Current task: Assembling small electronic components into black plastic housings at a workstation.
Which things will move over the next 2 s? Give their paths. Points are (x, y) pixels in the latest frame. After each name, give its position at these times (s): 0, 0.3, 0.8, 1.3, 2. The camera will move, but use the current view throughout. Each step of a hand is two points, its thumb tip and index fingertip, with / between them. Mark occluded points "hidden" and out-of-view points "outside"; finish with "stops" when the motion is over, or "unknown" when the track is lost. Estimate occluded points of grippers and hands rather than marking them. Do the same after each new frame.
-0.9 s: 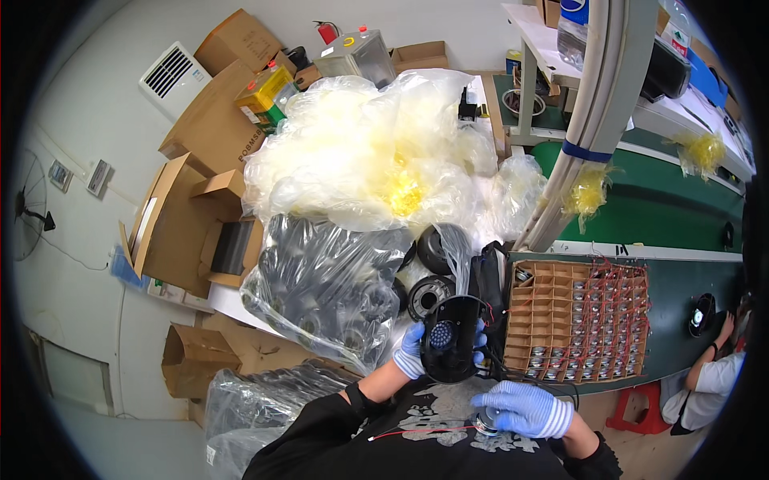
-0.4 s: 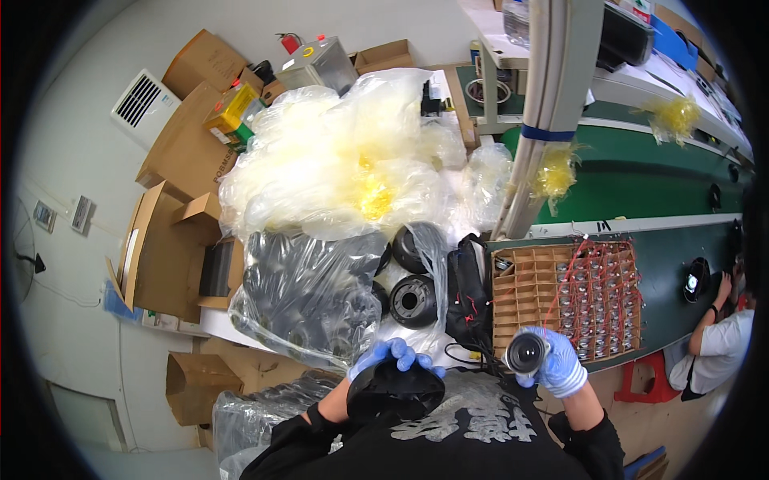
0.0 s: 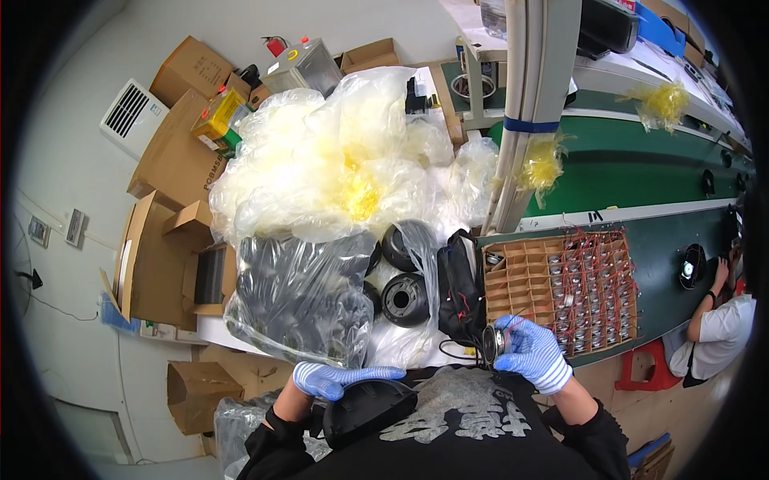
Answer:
black plastic housing: (368, 410) (373, 352) (441, 365) (448, 371) (448, 369)
small round speaker with red wire: (494, 343) (502, 350) (456, 377) (452, 370) (451, 367)
left hand: (341, 378)/(393, 362) (342, 354)/(396, 328) (411, 342)/(452, 334) (423, 352)/(456, 345) (421, 349)/(456, 341)
right hand: (497, 363)/(498, 326) (493, 376)/(504, 328) (461, 397)/(459, 367) (455, 390)/(458, 365) (455, 391)/(461, 365)

